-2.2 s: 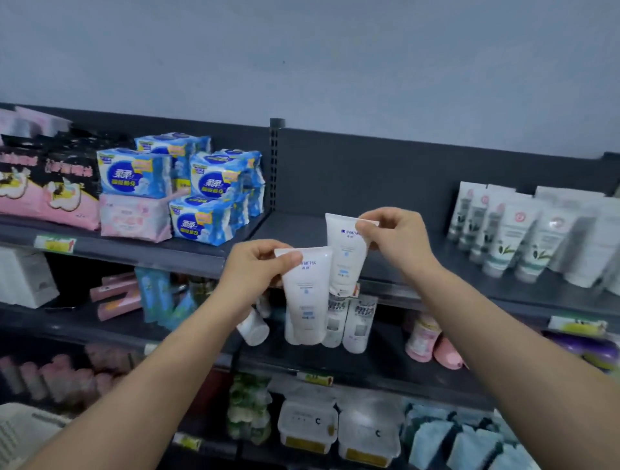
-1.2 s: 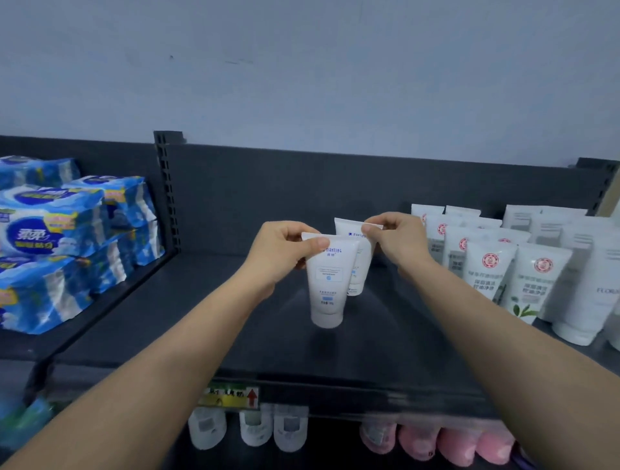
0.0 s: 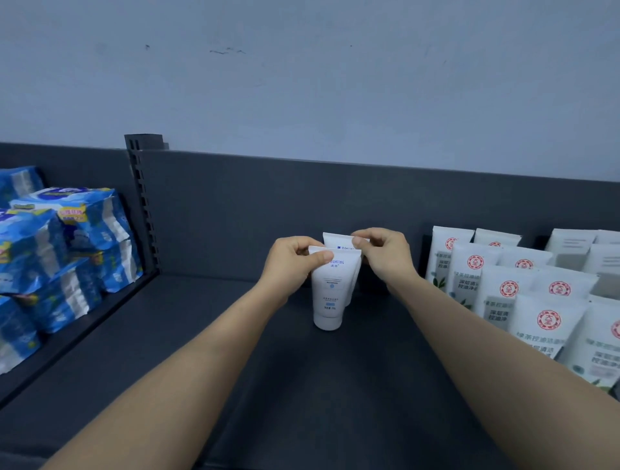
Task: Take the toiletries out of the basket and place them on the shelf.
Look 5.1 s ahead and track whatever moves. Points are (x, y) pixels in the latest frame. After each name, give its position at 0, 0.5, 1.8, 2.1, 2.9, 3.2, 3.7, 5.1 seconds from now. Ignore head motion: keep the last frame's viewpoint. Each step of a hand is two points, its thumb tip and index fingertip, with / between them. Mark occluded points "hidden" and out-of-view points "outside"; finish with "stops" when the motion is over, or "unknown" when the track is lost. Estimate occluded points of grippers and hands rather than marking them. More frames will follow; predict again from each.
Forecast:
white tube with blue print: (332, 287) (338, 284) (339, 273) stops
white tube with blue print: (351, 262) (349, 243) stops
right hand: (354, 241)/(349, 239) (376, 237)/(366, 230) outside outside unknown

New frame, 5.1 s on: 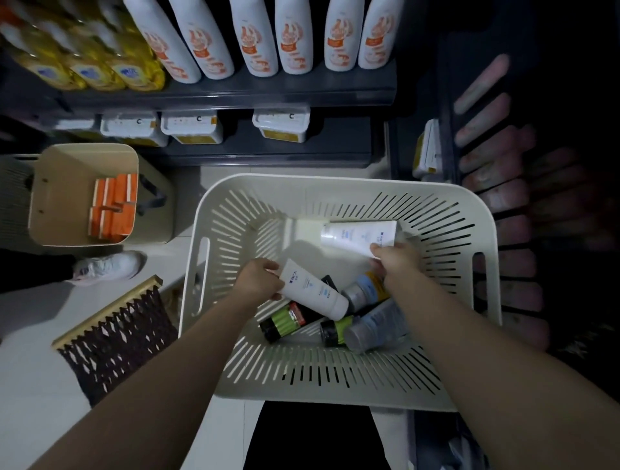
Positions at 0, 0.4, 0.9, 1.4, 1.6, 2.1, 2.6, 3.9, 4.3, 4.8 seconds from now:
white tube with blue print: (312, 290) (321, 282) (337, 295) (437, 428) outside hidden hidden hidden hidden hidden
white tube with blue print: (359, 236) (361, 242) (416, 258) outside hidden hidden hidden hidden hidden hidden
left hand: (277, 287)/(279, 274) (290, 272)/(294, 277) (324, 257)/(329, 274) (482, 379)/(461, 405) outside unknown
right hand: (371, 246)/(375, 243) (375, 242)/(379, 238) (435, 240)/(437, 235) outside unknown

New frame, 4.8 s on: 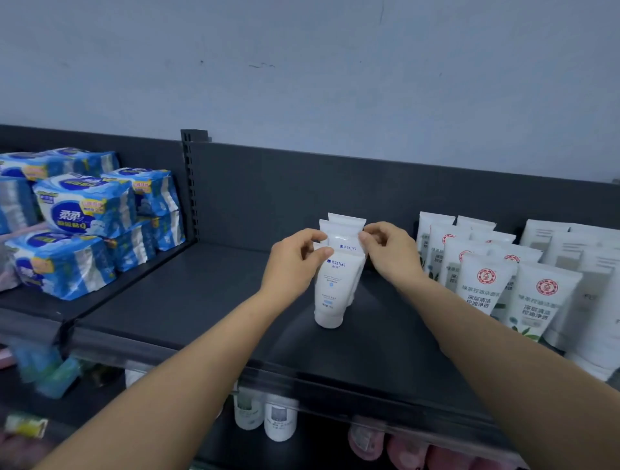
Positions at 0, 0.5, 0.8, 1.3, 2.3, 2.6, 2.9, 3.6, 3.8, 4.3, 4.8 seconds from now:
left hand: (329, 248)/(328, 242) (263, 273)/(254, 253) (145, 343)/(125, 316) outside outside outside outside outside outside outside outside
right hand: (364, 232)/(363, 230) (306, 234)/(311, 211) (218, 293)/(222, 256) outside outside outside outside outside outside outside outside

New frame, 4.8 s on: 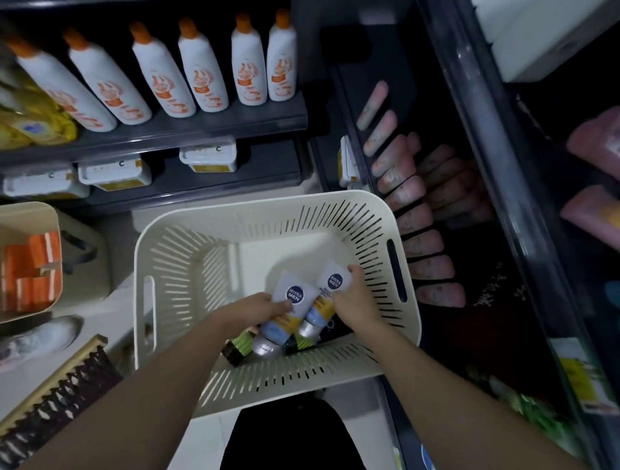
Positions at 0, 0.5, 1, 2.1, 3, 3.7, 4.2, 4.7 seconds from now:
white and yellow Nivea tube: (284, 312) (318, 312) outside hidden hidden hidden hidden hidden
white and yellow Nivea tube: (324, 301) (381, 296) outside hidden hidden hidden hidden hidden
left hand: (292, 303)/(291, 316) (306, 281)/(317, 287) outside unknown
right hand: (331, 293)/(343, 267) (408, 286)/(416, 290) outside unknown

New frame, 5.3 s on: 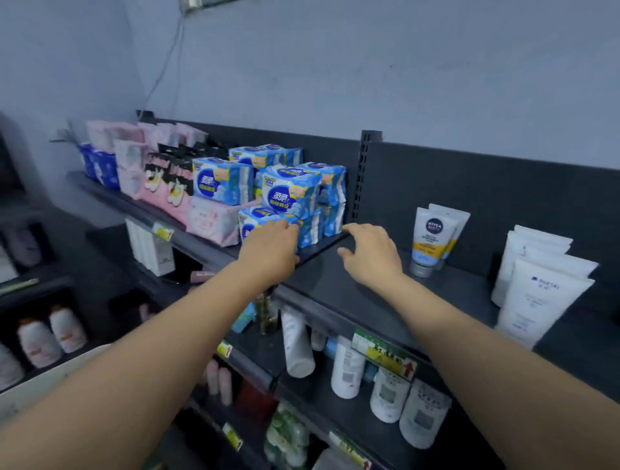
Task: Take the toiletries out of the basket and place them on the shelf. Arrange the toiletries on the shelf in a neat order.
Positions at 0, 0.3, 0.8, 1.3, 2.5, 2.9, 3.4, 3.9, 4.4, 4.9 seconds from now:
black and green tube with red stripe: hidden hidden hidden hidden outside outside outside (5, 402) (14, 324) (113, 263)
black and green tube with purple stripe: hidden hidden hidden hidden (91, 462) outside (74, 456) (75, 386) (83, 328) (177, 281)
left hand: (298, 255)/(290, 233) (201, 302)/(194, 283) (34, 388)/(28, 366) outside outside outside outside (1, 400)/(10, 395) (22, 305)/(30, 302) (133, 237)/(123, 240)
right hand: (341, 247)/(346, 229) (259, 293)/(264, 270) (138, 360)/(145, 338) (48, 396)/(56, 376) (105, 442)/(109, 438) (121, 458)/(118, 454) (97, 441)/(92, 434) (81, 372)/(80, 370) (99, 305)/(92, 302) (194, 248)/(187, 245)

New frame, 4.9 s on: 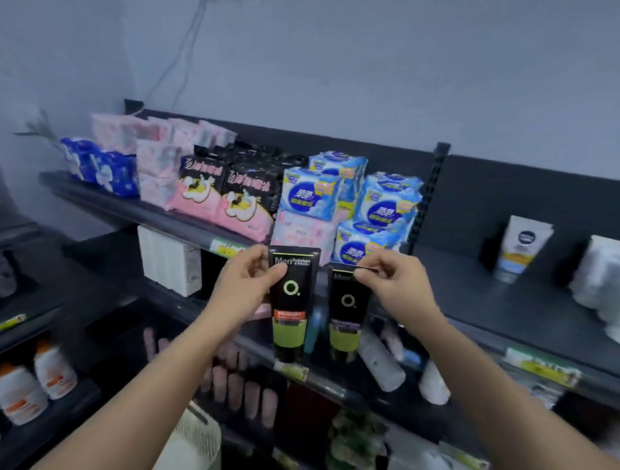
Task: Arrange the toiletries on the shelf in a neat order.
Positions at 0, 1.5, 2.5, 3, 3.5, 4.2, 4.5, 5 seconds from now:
black and green tube with red stripe: (292, 300) (455, 225) (459, 199) (459, 199) (460, 198) (466, 197) (466, 202) (466, 202)
black and green tube with purple stripe: (348, 312) (507, 237) (469, 221) (463, 224) (462, 221) (461, 221) (485, 216) (485, 216)
left hand: (286, 266)/(282, 270) (455, 207)/(443, 208) (454, 216)/(451, 215) (461, 253)/(443, 234) (459, 249)/(442, 231) (459, 251)/(438, 226) (484, 227)/(462, 196) (528, 268)/(504, 253)
right hand: (355, 274)/(358, 272) (496, 220)/(502, 218) (464, 203)/(466, 203) (480, 190)/(475, 188) (469, 200)/(470, 197) (485, 193)/(483, 191) (515, 202)/(514, 200) (536, 222)/(531, 220)

